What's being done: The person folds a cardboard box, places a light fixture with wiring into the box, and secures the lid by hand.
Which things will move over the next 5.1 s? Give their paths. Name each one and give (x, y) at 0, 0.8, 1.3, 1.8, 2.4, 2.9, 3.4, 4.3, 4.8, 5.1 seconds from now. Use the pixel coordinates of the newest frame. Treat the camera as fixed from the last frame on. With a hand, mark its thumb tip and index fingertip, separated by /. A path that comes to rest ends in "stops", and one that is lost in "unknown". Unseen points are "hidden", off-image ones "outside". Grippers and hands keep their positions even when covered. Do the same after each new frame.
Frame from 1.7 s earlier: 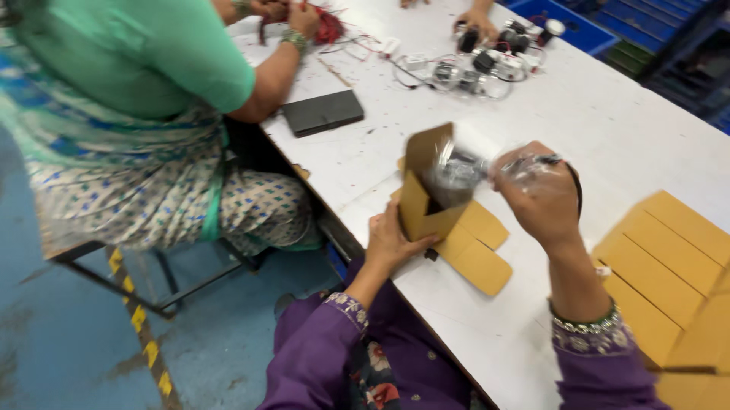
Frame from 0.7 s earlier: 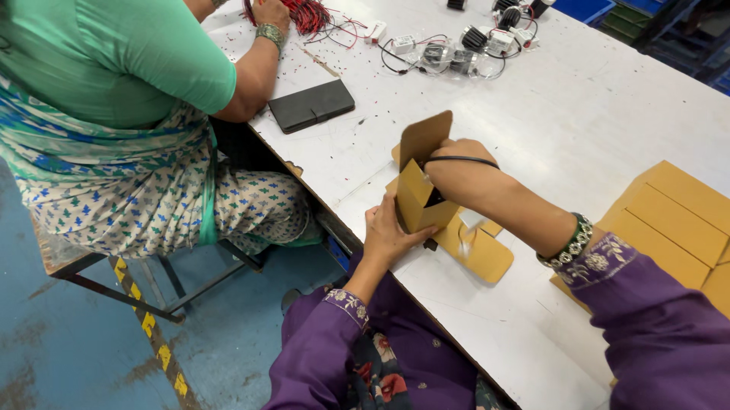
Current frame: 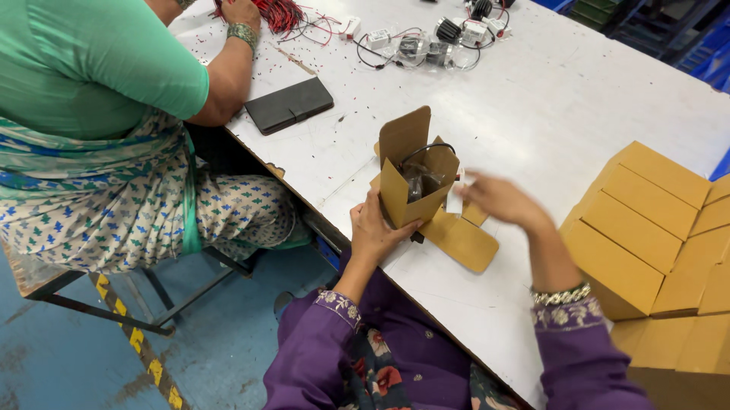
brown cardboard box: (413, 182) (406, 183) (410, 182) (404, 188) (417, 187) (429, 192) (425, 195) (435, 194) (460, 185) (454, 166)
bagged light fixture with wiring: (420, 180) (411, 186) (420, 184) (403, 190) (422, 181) hidden hidden hidden hidden hidden
left hand: (420, 226)/(384, 186) (419, 224)/(383, 185) (417, 225)/(383, 185) (370, 196)/(365, 166) (406, 170)/(398, 151) (411, 211)/(416, 179) (413, 203)/(406, 177) (419, 203)/(433, 179) (438, 215)/(446, 187) (425, 150)/(415, 129)
right hand: (457, 187)/(462, 179) (429, 178)/(410, 172) (440, 139)/(431, 121) (417, 187)/(402, 179) (441, 154)/(423, 143) (441, 172)/(428, 163) (425, 216)/(417, 153) (421, 217)/(418, 151) (437, 217)/(445, 147) (479, 269)/(493, 222)

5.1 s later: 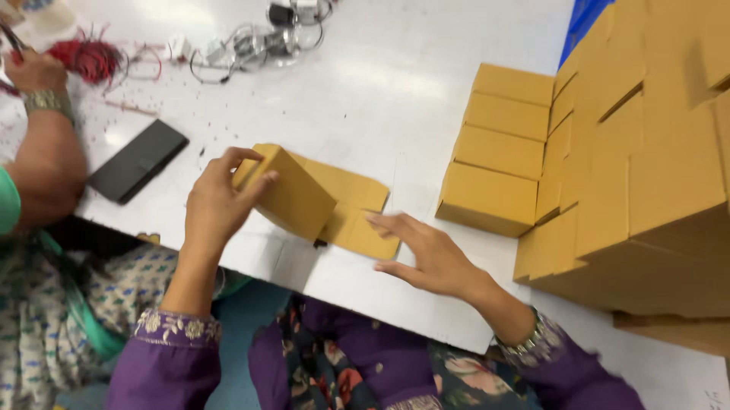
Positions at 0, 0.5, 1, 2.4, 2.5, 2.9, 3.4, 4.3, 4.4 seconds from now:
brown cardboard box: (285, 191) (449, 61) (518, 72) (490, 105) stops
brown cardboard box: (348, 207) (348, 207) (348, 207) (315, 187) (283, 181) (327, 228) (325, 236) stops
left hand: (277, 168)/(259, 150) (415, 47)/(405, 56) (488, 62)/(467, 61) (308, 235)/(304, 214) (296, 225)/(300, 212) (279, 252)/(253, 240) (302, 252)/(284, 245) (311, 259)/(288, 249) (313, 261)/(290, 250)
right hand: (377, 267)/(373, 215) (494, 352)/(489, 320) unknown

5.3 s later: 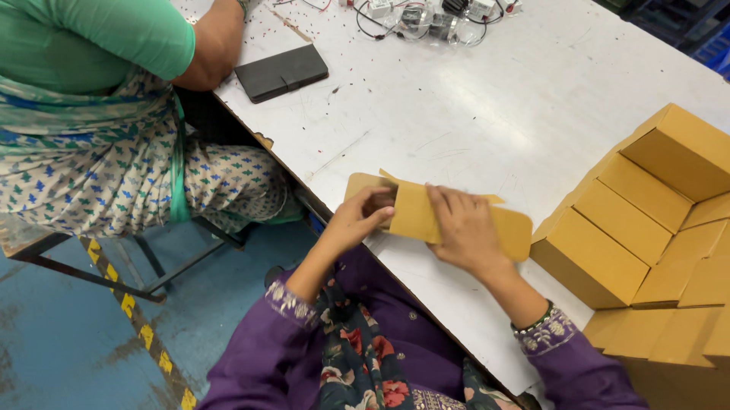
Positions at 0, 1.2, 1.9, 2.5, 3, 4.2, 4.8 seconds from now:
brown cardboard box: (424, 212) (411, 221) (418, 222) (417, 230) (417, 238) (392, 185) (398, 173)
left hand: (390, 210)/(385, 192) (367, 188)/(388, 183) (410, 211)/(404, 190) (427, 255)/(414, 205) (417, 271)/(413, 216) (330, 193)/(346, 188) (407, 210)/(352, 158)
right hand: (424, 244)/(431, 185) (397, 246)/(426, 196) (403, 243)/(443, 184) (393, 250)/(428, 189) (397, 261)/(432, 194) (456, 269)/(507, 174) (426, 183)/(444, 144)

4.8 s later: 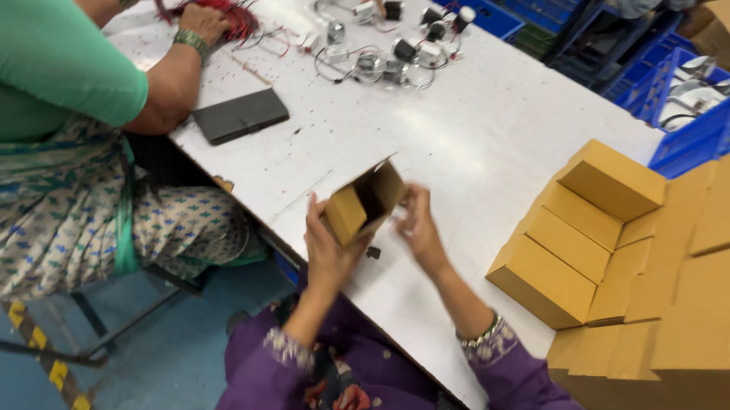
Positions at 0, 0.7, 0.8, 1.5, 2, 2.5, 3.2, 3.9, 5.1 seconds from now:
brown cardboard box: (365, 205) (353, 191) (353, 197) (356, 187) (352, 185) (354, 184) (362, 200) (380, 212) (391, 190)
bagged light fixture with wiring: (395, 72) (395, 72) (395, 72) (408, 128) (488, 130) (473, 160) (371, 194) (394, 225) (400, 205)
left hand: (375, 241)/(319, 193) (356, 220)/(323, 189) (356, 223)/(323, 189) (361, 218)/(329, 187) (355, 219)/(321, 188) (357, 223)/(324, 190) (373, 235)/(341, 198) (372, 235)/(346, 198) (391, 233)/(386, 213)
right hand: (392, 215)/(408, 176) (400, 119)/(417, 79) (393, 107)/(410, 64) (409, 150)/(415, 124) (505, 130)/(480, 119) (496, 124)/(489, 128) (370, 190)/(378, 180) (371, 271)/(399, 216) (519, 247)/(468, 217)

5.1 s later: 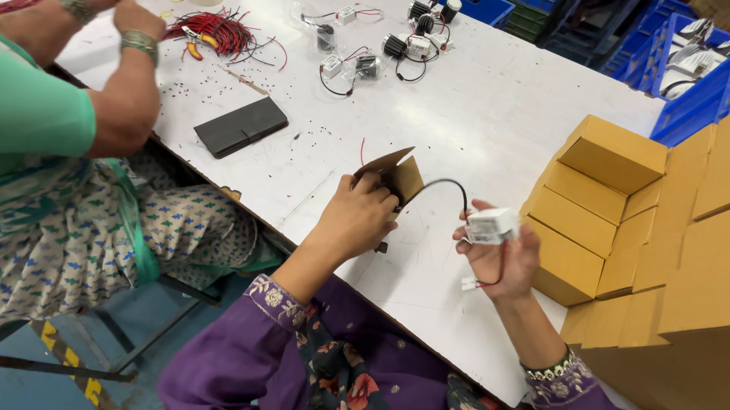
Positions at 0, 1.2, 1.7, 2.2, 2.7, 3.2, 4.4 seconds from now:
brown cardboard box: (390, 184) (365, 197) (375, 215) (369, 211) (373, 201) (372, 202) (377, 191)
bagged light fixture with wiring: (399, 196) (375, 192) (390, 209) (379, 208) (372, 201) (373, 201) hidden
left hand: (394, 226)/(388, 207) (333, 195)/(337, 191) (342, 229)/(347, 223) (346, 231)/(347, 220) (341, 224)/(340, 213) (338, 215)/(332, 191) (369, 191)/(363, 182)
right hand: (520, 229)/(468, 204) (385, 206)/(392, 176) (406, 208)/(415, 175) (380, 210)/(384, 192) (432, 152)/(429, 142) (395, 175)/(400, 164) (391, 174)/(387, 153)

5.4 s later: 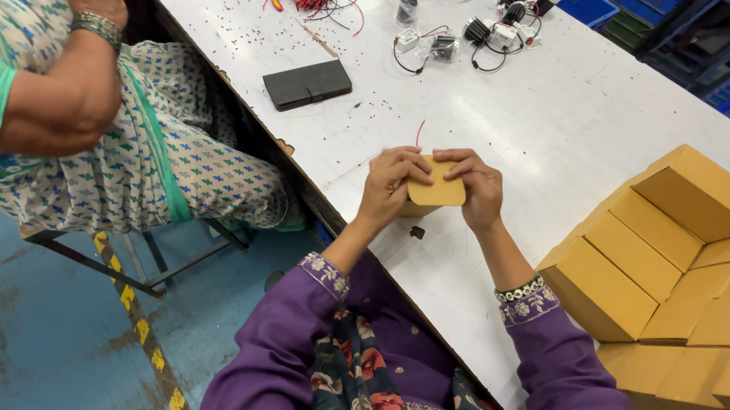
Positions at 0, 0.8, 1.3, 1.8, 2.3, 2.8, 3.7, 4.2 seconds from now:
brown cardboard box: (433, 186) (421, 187) (413, 188) (421, 185) (436, 230) (439, 240) (469, 249) (467, 242)
left hand: (410, 177)/(425, 173) (416, 182)/(422, 165) (420, 203)/(411, 151) (426, 222)/(410, 154) (413, 259)/(416, 183) (446, 255)/(416, 189) (461, 289)/(480, 259) (454, 277)/(458, 218)
right hand: (458, 176)/(447, 173) (428, 191)/(422, 173) (425, 195)/(409, 176) (420, 214)/(414, 187) (431, 278)/(429, 275) (445, 288)/(463, 264) (469, 270)/(495, 227) (465, 298)/(512, 248)

